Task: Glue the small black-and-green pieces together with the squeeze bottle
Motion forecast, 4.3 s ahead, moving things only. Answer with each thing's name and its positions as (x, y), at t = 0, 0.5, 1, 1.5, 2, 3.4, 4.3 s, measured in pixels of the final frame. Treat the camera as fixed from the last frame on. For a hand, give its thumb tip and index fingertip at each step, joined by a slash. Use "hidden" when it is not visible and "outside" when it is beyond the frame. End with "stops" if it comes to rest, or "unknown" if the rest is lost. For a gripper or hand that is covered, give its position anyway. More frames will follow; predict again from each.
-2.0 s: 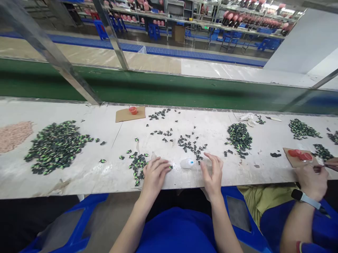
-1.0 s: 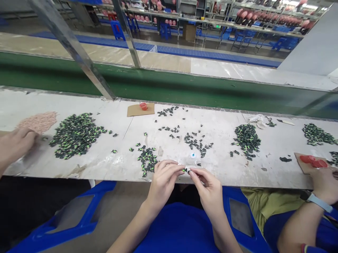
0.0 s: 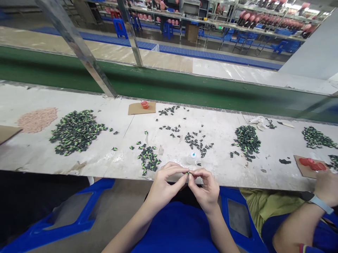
squeeze bottle with blue tip: (192, 158) (192, 158) (192, 158) (200, 158) (192, 163) (189, 164) (189, 155)
small black-and-green piece: (188, 172) (219, 160) hidden hidden hidden hidden hidden
small black piece: (189, 173) (220, 160) hidden hidden hidden hidden hidden
left hand: (186, 174)/(190, 171) (164, 161)/(166, 154) (158, 160)/(162, 164) (173, 161)/(176, 160) stops
right hand: (191, 176)/(192, 175) (222, 162)/(220, 161) (188, 165)/(194, 153) (196, 164)/(201, 160) (192, 163)/(194, 168) (191, 162)/(193, 170) (184, 157)/(191, 148)

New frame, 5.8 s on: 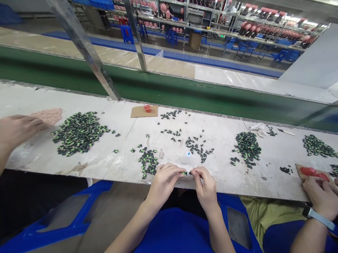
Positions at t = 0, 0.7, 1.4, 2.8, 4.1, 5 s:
squeeze bottle with blue tip: (188, 157) (188, 157) (188, 157) (188, 157) (191, 163) (190, 163)
left hand: (182, 171)/(186, 173) (184, 170)/(188, 168) (180, 166)/(187, 169) (150, 135)/(151, 138) (171, 160)/(173, 158) (170, 161)/(172, 159)
right hand: (195, 171)/(190, 175) (190, 170)/(186, 173) (187, 171)/(185, 172) (180, 163)/(186, 153) (190, 160)/(190, 168) (189, 161)/(190, 169)

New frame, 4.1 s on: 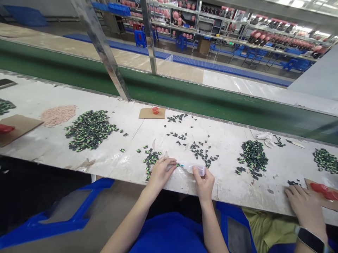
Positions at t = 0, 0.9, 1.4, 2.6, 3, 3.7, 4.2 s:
small black-and-green piece: (177, 164) (178, 165) (178, 164) (178, 166) (180, 169) (192, 180) (191, 181)
small black piece: hidden hidden hidden hidden (207, 167) (194, 180) (192, 182)
left hand: (175, 165)/(177, 163) (174, 165)/(176, 163) (175, 165)/(177, 163) (176, 166)/(180, 165) (178, 169)/(180, 169) (189, 178)/(195, 179) (187, 178)/(194, 181)
right hand: (194, 166)/(194, 174) (194, 166)/(194, 175) (193, 166)/(195, 175) (203, 174)/(205, 166) (208, 165)/(205, 169) (196, 181)/(194, 180) (193, 183)/(189, 184)

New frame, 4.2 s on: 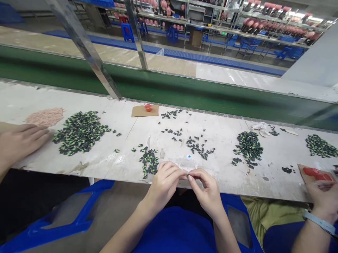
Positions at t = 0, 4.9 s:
right hand: (190, 176)/(186, 178) (205, 155)/(209, 152)

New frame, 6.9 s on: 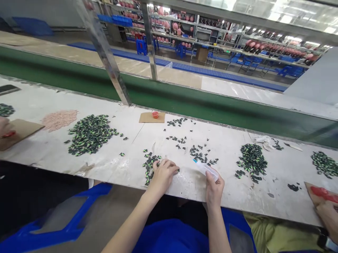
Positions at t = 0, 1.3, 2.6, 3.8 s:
squeeze bottle with blue tip: (208, 170) (195, 173) (191, 169) (193, 168)
small black-and-green piece: (178, 170) (178, 170) (178, 170) (187, 172)
left hand: (175, 170)/(180, 170) (176, 170)/(177, 166) (174, 170)/(178, 171) (183, 171)/(187, 170)
right hand: (206, 170)/(205, 168) (195, 168)/(198, 181) (186, 174)/(197, 169) (194, 177)/(192, 175)

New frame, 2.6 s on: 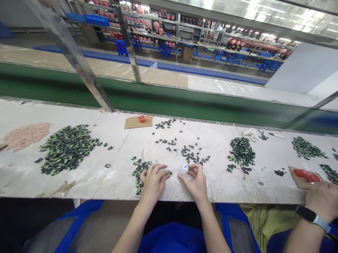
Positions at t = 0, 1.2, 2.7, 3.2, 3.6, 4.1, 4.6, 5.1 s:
small black-and-green piece: (171, 173) (178, 175) (182, 181) (224, 167) hidden hidden hidden hidden
small black piece: hidden (183, 176) (184, 182) (225, 167) hidden hidden hidden hidden
left hand: (167, 173)/(170, 174) (173, 174)/(178, 172) (180, 183)/(183, 182) (146, 163)/(148, 157) (133, 157)/(136, 157) (166, 175)/(170, 174) (166, 175)/(167, 171) (166, 175)/(167, 174)
right hand: (179, 175)/(189, 169) (185, 179)/(184, 177) (184, 184)/(184, 180) (225, 168)/(225, 167) (181, 177)/(188, 162) (186, 173)/(188, 162) (185, 172)/(185, 174) (183, 171)/(185, 181)

